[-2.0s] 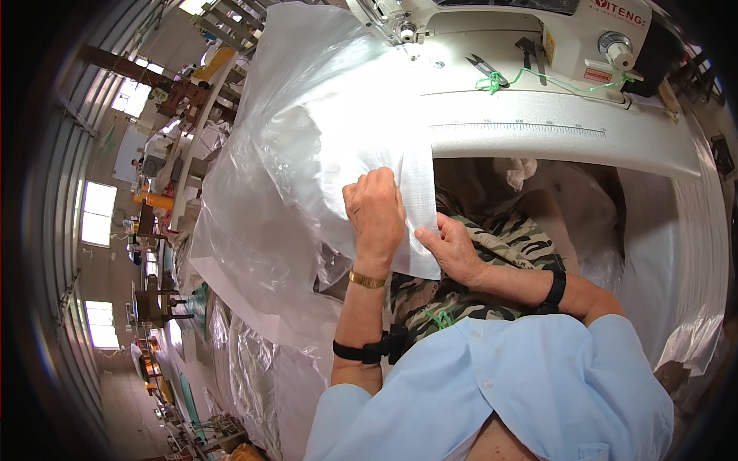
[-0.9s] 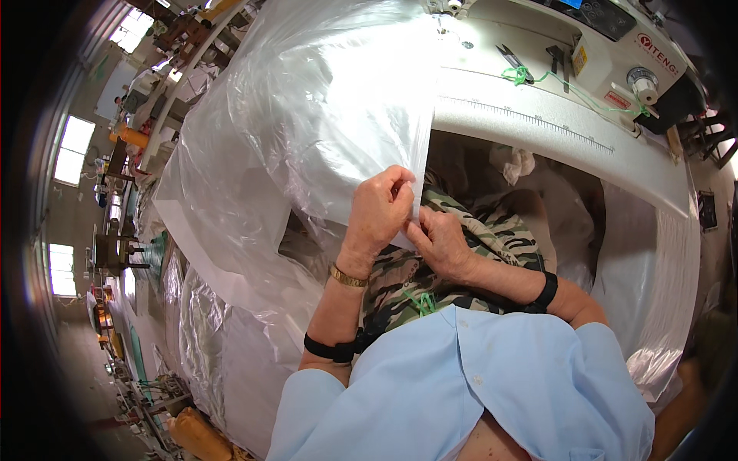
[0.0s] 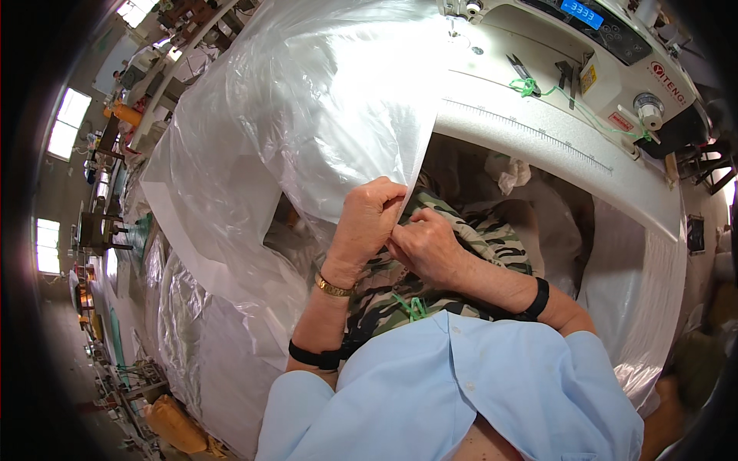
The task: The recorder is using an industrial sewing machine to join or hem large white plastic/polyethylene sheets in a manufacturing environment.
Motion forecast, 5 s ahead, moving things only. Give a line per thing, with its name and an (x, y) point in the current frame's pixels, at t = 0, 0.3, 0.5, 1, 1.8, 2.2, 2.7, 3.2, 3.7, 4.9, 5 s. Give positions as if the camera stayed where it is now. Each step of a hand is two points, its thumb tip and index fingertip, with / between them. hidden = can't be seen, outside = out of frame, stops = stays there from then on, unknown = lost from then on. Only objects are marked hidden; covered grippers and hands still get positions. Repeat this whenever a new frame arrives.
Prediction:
white bag with clear plastic liner: (317, 121) (315, 127) (311, 129) (314, 105) (332, 65) (338, 60) (313, 65) (323, 51) (313, 62) (333, 56) (332, 54)
left hand: (400, 199)/(406, 190) (400, 198)/(402, 195) (396, 193)/(395, 173) (417, 201)/(421, 180) (430, 99)/(428, 98) (455, 96)/(456, 76) (356, 179)/(343, 152) (266, 127)/(261, 116) (405, 75)/(410, 69) (414, 106)/(411, 88) (413, 93)/(403, 82)
right hand: (387, 243)/(402, 245) (387, 245)/(402, 244) (411, 211)/(425, 201) (443, 85)/(449, 70) (448, 74)/(454, 70) (457, 67)/(455, 65) (462, 96)/(453, 76) (454, 116)/(454, 109) (455, 122)/(458, 118) (432, 83)/(432, 76) (432, 77)/(430, 71)

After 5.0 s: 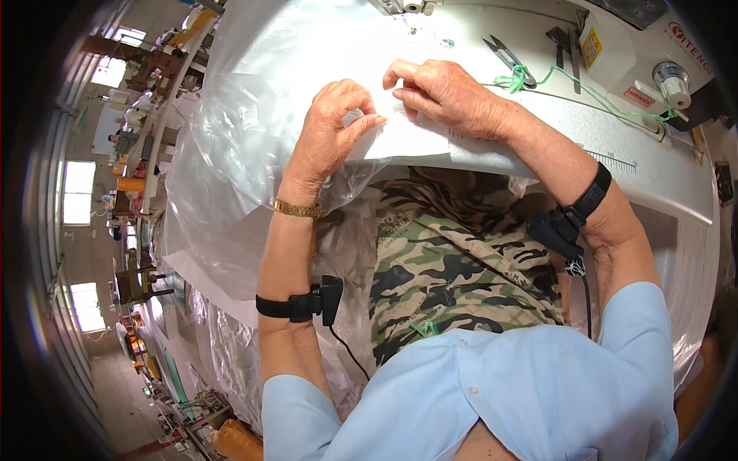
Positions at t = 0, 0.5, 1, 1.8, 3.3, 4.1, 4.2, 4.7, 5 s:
left hand: (382, 121)/(367, 111) (377, 90)/(362, 87) (371, 67)/(352, 71) (375, 100)/(362, 93) (418, 131)/(414, 129) (411, 142)/(427, 129) (411, 143)/(430, 130) (417, 148)/(431, 136) (421, 145)/(428, 140)
right hand: (397, 97)/(393, 89) (385, 141)/(400, 116) (379, 124)/(396, 112) (400, 86)/(400, 83) (430, 136)/(433, 118) (445, 137)/(454, 136) (449, 138)/(458, 137) (438, 117)/(452, 112) (442, 114)/(450, 111)

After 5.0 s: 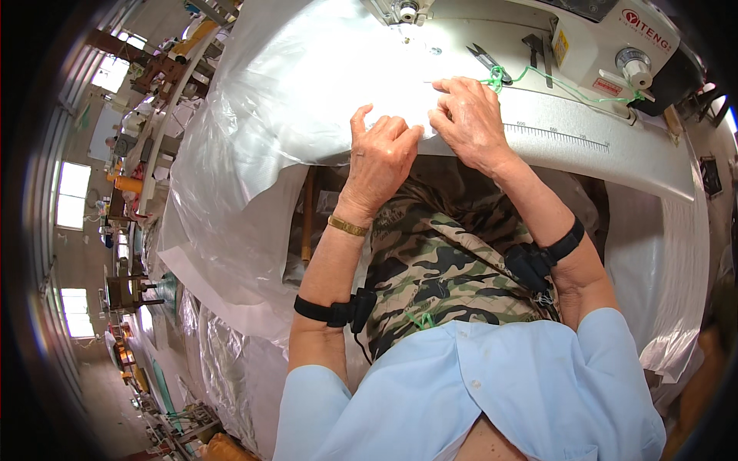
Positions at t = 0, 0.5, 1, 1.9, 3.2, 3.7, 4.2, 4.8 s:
white bag with clear plastic liner: (291, 106) (284, 111) (284, 114) (281, 122) (281, 97) (281, 98) (270, 113) (246, 133)
left hand: (413, 138)/(419, 133) (419, 138)/(425, 128) (417, 149)/(426, 133) (413, 148)/(423, 128) (390, 159)/(408, 130) (389, 131)/(403, 109) (392, 100)/(404, 86) (401, 101)/(408, 90)
right hand: (431, 111)/(439, 111) (433, 115)/(447, 121) (437, 118)/(446, 116) (431, 129)/(434, 117) (409, 108)/(409, 90) (412, 106)/(416, 89) (417, 95)/(417, 78) (429, 92)/(420, 74)

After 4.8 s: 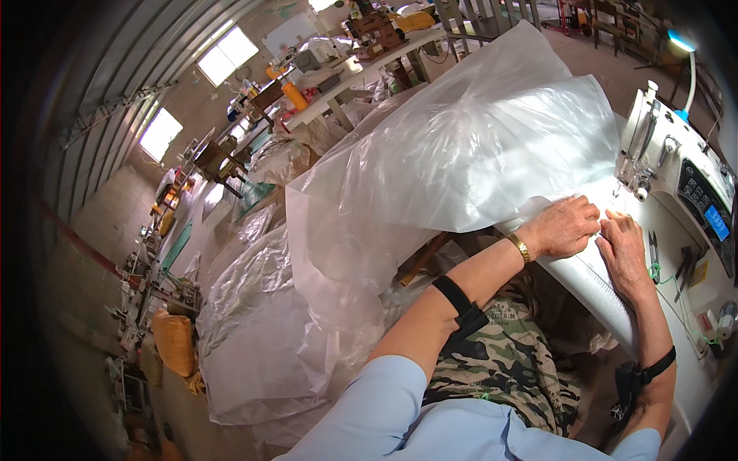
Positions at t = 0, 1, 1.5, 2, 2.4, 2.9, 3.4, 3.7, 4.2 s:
white bag with clear plastic liner: (455, 161) (495, 161) (480, 155) (475, 153) (471, 156) (473, 153) (470, 153) (473, 153) (454, 158)
black thread snips: (654, 250) (654, 250) (645, 244) (635, 238) (631, 239) (606, 219) (605, 201) (602, 198) (651, 247)
left hand: (583, 236)/(591, 232) (590, 210)/(598, 200) (583, 175)/(581, 173) (560, 166)/(559, 165) (553, 170)/(551, 173) (557, 172)/(555, 174) (560, 175)/(560, 172) (560, 175)/(559, 173) (559, 179)/(560, 182)
right hand: (603, 243)/(606, 224) (597, 233)/(607, 221) (626, 235)/(645, 222) (625, 241)/(636, 241) (626, 245)/(636, 247) (606, 214)/(615, 224) (598, 210)/(612, 213) (594, 206)/(607, 214) (646, 251)/(658, 246)

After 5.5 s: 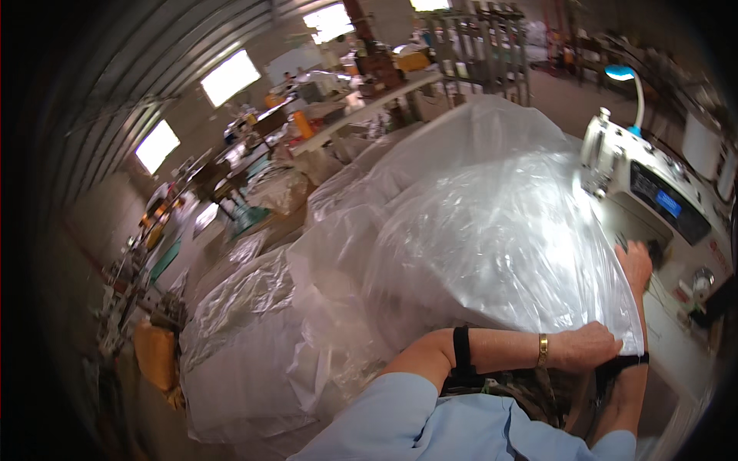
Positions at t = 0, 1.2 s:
white bag with clear plastic liner: (484, 230) (514, 236)
black thread snips: (623, 243) (626, 258)
left hand: (603, 352)/(600, 345) (438, 194)/(423, 193)
right hand: (618, 249)/(628, 250) (561, 336)/(565, 325)

